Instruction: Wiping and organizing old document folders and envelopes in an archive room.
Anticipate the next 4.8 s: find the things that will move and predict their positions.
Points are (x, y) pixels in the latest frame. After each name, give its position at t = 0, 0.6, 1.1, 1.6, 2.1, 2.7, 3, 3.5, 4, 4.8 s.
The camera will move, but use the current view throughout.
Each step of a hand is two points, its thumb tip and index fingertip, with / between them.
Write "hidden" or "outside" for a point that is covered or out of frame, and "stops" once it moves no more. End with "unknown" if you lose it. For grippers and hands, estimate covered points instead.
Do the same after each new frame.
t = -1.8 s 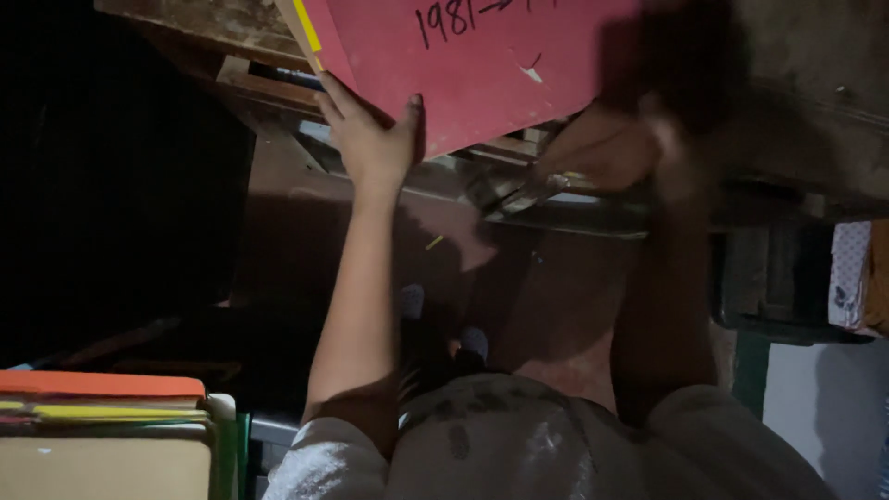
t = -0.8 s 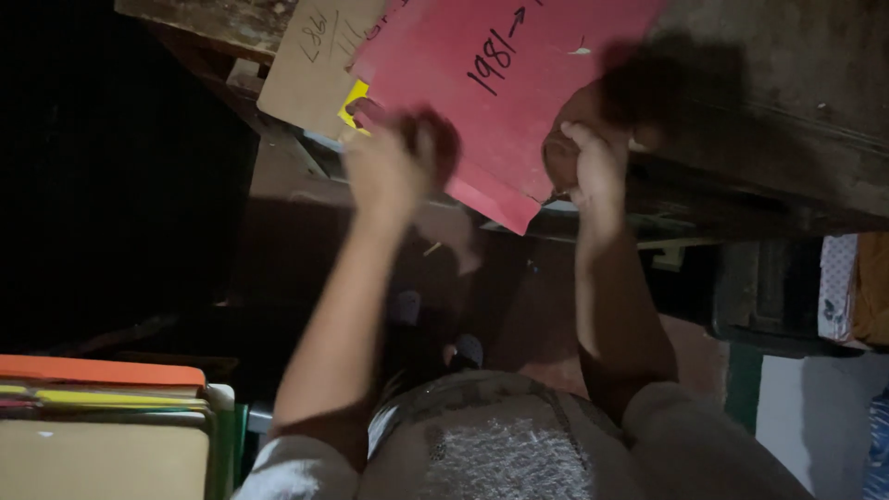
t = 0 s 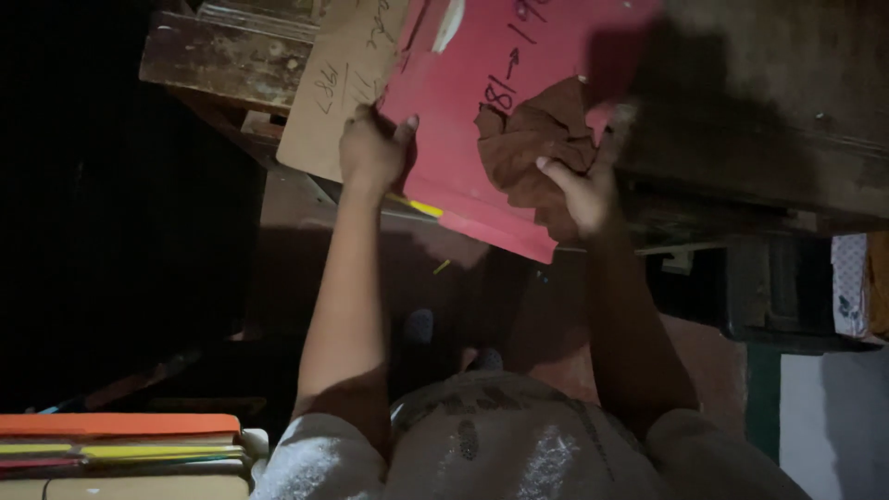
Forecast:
red document envelope marked 1981→1987: (507, 90) (497, 88) (500, 93) (494, 89) (498, 116) (504, 152) (501, 168) (495, 182) (517, 200) (666, 339)
brown cleaning cloth: (539, 150) (542, 144) (528, 139) (530, 135) (528, 161) (546, 195) (541, 204) (541, 212) (549, 238) (653, 371)
yellow folder with white label: (424, 208) (425, 219) (411, 216) (410, 212) (423, 256) (436, 284) (430, 292) (427, 302) (449, 346) (488, 422)
brown paper envelope: (333, 90) (350, 65) (402, 62) (408, 89) (399, 110) (418, 125) (410, 138) (400, 144) (385, 145) (428, 176)
left hand: (413, 118)/(374, 116) (379, 79)/(278, 70) (409, 104)/(400, 115) (422, 112)/(364, 97) (435, 178)/(352, 124) (447, 200)/(375, 124) (444, 204)/(378, 133) (441, 214)/(374, 142) (444, 253)/(378, 180) (576, 399)/(518, 315)
right hand: (544, 158)/(602, 116) (555, 146)/(571, 123) (532, 150)/(592, 114) (540, 149)/(585, 105) (544, 174)/(586, 131) (557, 207)/(604, 159) (554, 222)/(590, 164) (556, 229)/(604, 174) (564, 261)/(625, 202) (682, 401)/(713, 331)

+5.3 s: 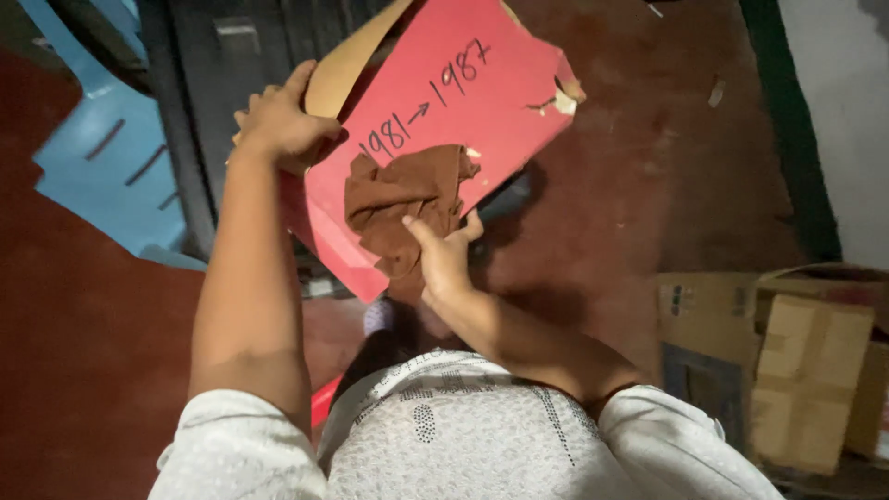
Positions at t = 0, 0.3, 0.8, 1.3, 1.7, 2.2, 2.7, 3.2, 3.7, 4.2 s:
red document envelope marked 1981→1987: (424, 132) (377, 127) (358, 130) (353, 131) (349, 124) (364, 130) (365, 125) (348, 120) (352, 108) (357, 108)
brown cleaning cloth: (403, 208) (344, 209) (442, 189) (496, 144) (489, 159) (345, 110) (421, 96) (472, 63) (348, 157) (229, 171)
yellow folder with white label: (368, 249) (349, 248) (319, 246) stops
brown paper envelope: (350, 62) (326, 38) (257, 13) stops
left hand: (342, 135)/(315, 64) (275, 74)/(264, 42) (338, 195)/(318, 154) (367, 247)/(387, 189) (346, 232)/(353, 187) (335, 157)/(339, 133) (333, 157)/(336, 141) (370, 218)/(352, 147) (333, 202)/(331, 184) (256, 187)/(235, 173)
right hand: (409, 218)/(466, 206) (347, 222)/(416, 210) (460, 199)/(477, 164) (492, 160)/(554, 140) (512, 178)/(561, 139) (360, 182)/(334, 134) (382, 145)/(380, 127) (470, 112)/(494, 48) (368, 188)/(354, 149) (256, 205)/(213, 180)

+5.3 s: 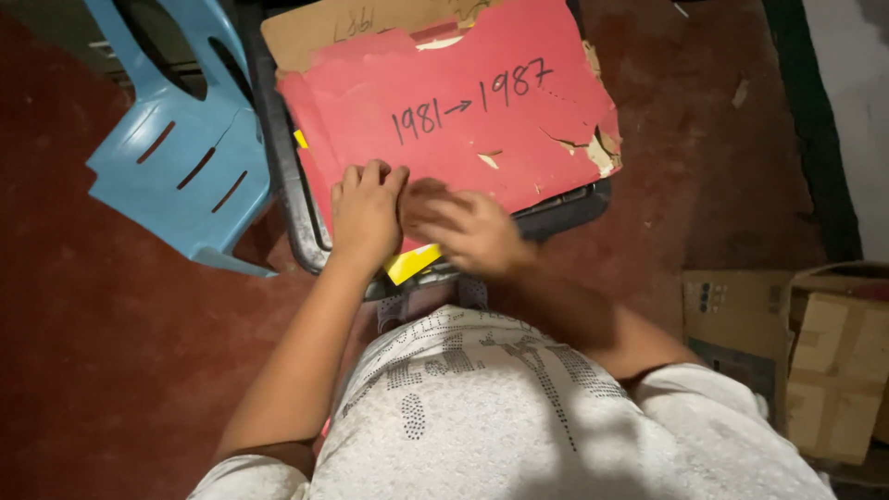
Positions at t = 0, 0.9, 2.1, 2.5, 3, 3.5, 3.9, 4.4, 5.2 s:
red document envelope marked 1981→1987: (451, 122) (450, 121) (444, 126) (441, 116) (440, 124) (655, 77) (594, 65) (455, 122) (458, 116)
brown cleaning cloth: (425, 206) (585, 146) (576, 244) (577, 250) (519, 227) (666, 193) (575, 181) (488, 169) (602, 77)
left hand: (387, 204)/(406, 176) (475, 227)/(467, 151) (517, 180)/(517, 160) (506, 169)/(518, 141) (510, 175)/(520, 149) (594, 189)/(625, 85) (596, 171)/(547, 76) (418, 218)/(422, 206) (407, 202)/(410, 190)
right hand: (444, 242)/(423, 222) (577, 173)/(570, 157) (578, 201)/(567, 198) (563, 205)/(543, 187) (528, 136)/(534, 146) (716, 78)/(761, 72) (562, 138)/(598, 91) (438, 236)/(440, 191) (601, 88)/(593, 62)

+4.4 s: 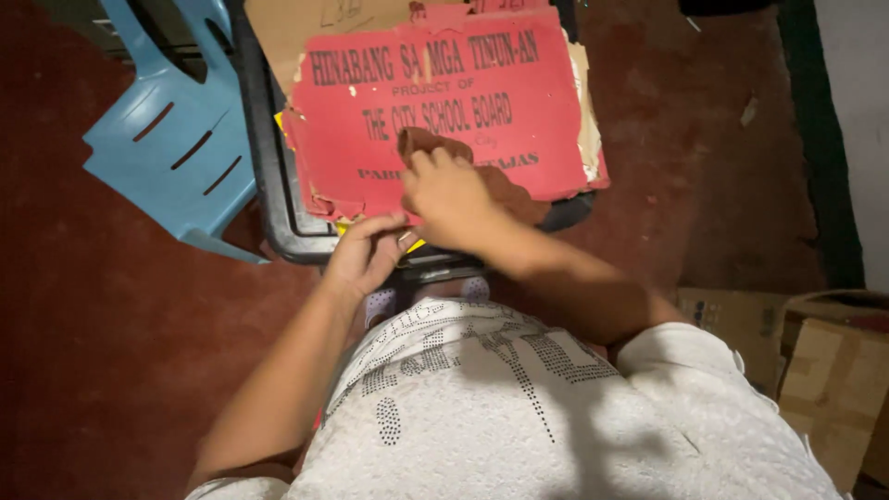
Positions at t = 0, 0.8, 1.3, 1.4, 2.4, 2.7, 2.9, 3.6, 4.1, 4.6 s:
red document envelope marked 1981→1987: (438, 118) (441, 111) (439, 117) (438, 115) (445, 120) (446, 93) (554, 72) (550, 84) (440, 125) (431, 133)
brown cleaning cloth: (465, 167) (588, 81) (526, 78) (560, 77) (458, 150) (498, 117) (562, 208) (597, 205) (608, 222) (527, 119)
left hand: (395, 212)/(400, 201) (383, 195)/(389, 184) (380, 193)/(384, 192) (380, 192)/(384, 192) (404, 192)/(386, 182) (451, 158)/(419, 142) (551, 142)/(518, 65) (420, 129)/(419, 112) (363, 136)/(336, 109) (412, 114)/(399, 93)
right hand: (410, 231)/(415, 186) (587, 92)/(579, 66) (499, 136)/(499, 109) (523, 119)/(530, 92) (449, 209)/(439, 173) (469, 183)/(465, 131) (567, 122)/(581, 80) (661, 101)/(623, 69) (609, 173)/(620, 158) (534, 150)/(539, 105)

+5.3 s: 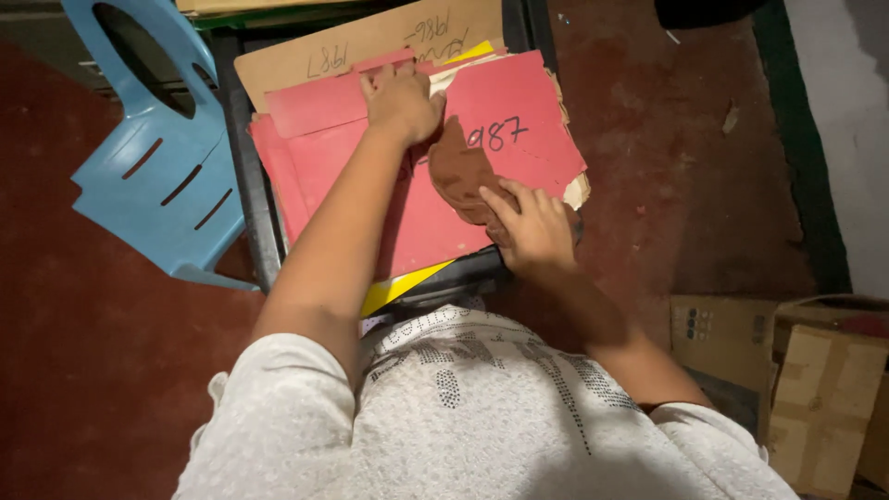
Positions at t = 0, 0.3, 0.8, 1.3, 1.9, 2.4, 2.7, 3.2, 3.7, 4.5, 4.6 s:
red document envelope marked 1981→1987: (424, 167) (419, 165) (415, 166) (424, 164) (428, 175) (434, 183) (433, 171) (436, 168) (438, 164) (431, 144) (414, 115)
brown cleaning cloth: (465, 178) (467, 179) (544, 145) (544, 145) (538, 143) (540, 147) (530, 138) (536, 134) (531, 133) (551, 131) (547, 102)
left hand: (443, 91)/(423, 88) (419, 122)/(415, 79) (361, 179)/(295, 154) (337, 191)/(269, 185) (344, 210)/(305, 213) (351, 231)/(333, 230) (348, 211)/(329, 190) (337, 218)/(338, 219) (362, 216)/(358, 215) (351, 217)/(321, 180) (335, 190)/(299, 150)
right hand: (492, 227)/(482, 190) (498, 236)/(490, 177) (534, 135)/(563, 119) (544, 128)/(566, 116) (533, 164)/(567, 118) (541, 178)/(582, 130) (536, 161)/(572, 96) (541, 154)/(559, 97) (536, 151)/(556, 100) (553, 163)/(591, 113) (549, 135)/(589, 81)

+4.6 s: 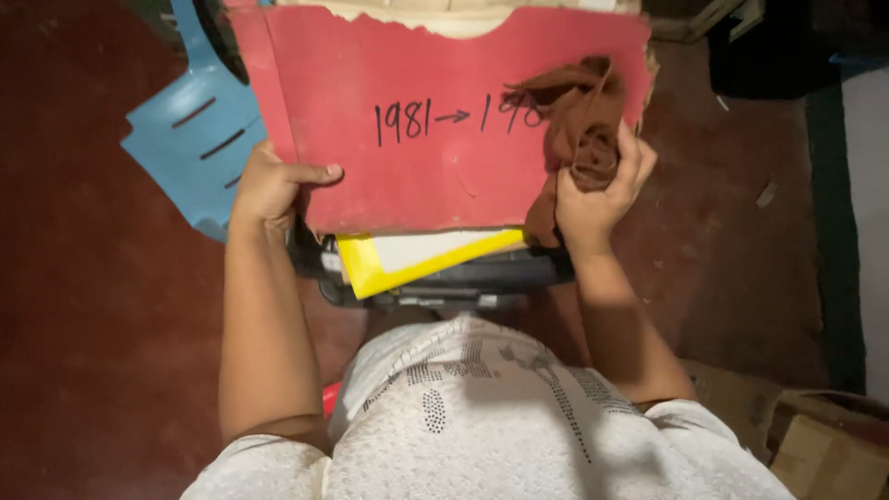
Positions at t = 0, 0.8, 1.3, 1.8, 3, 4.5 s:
red document envelope marked 1981→1987: (447, 118) outside outside outside outside hidden
brown cleaning cloth: (576, 132) outside outside (424, 144) (331, 162) (525, 170)
yellow folder with white label: (420, 258) (420, 258) (420, 258) (455, 188) (453, 185) (430, 176)
left hand: (358, 172)/(333, 129) outside outside (378, 209)/(325, 168) (328, 205)/(310, 157) (365, 275)/(387, 211)
right hand: (573, 165)/(620, 119) outside outside (441, 177)/(425, 140) (337, 199)/(316, 160) (526, 215)/(532, 190)

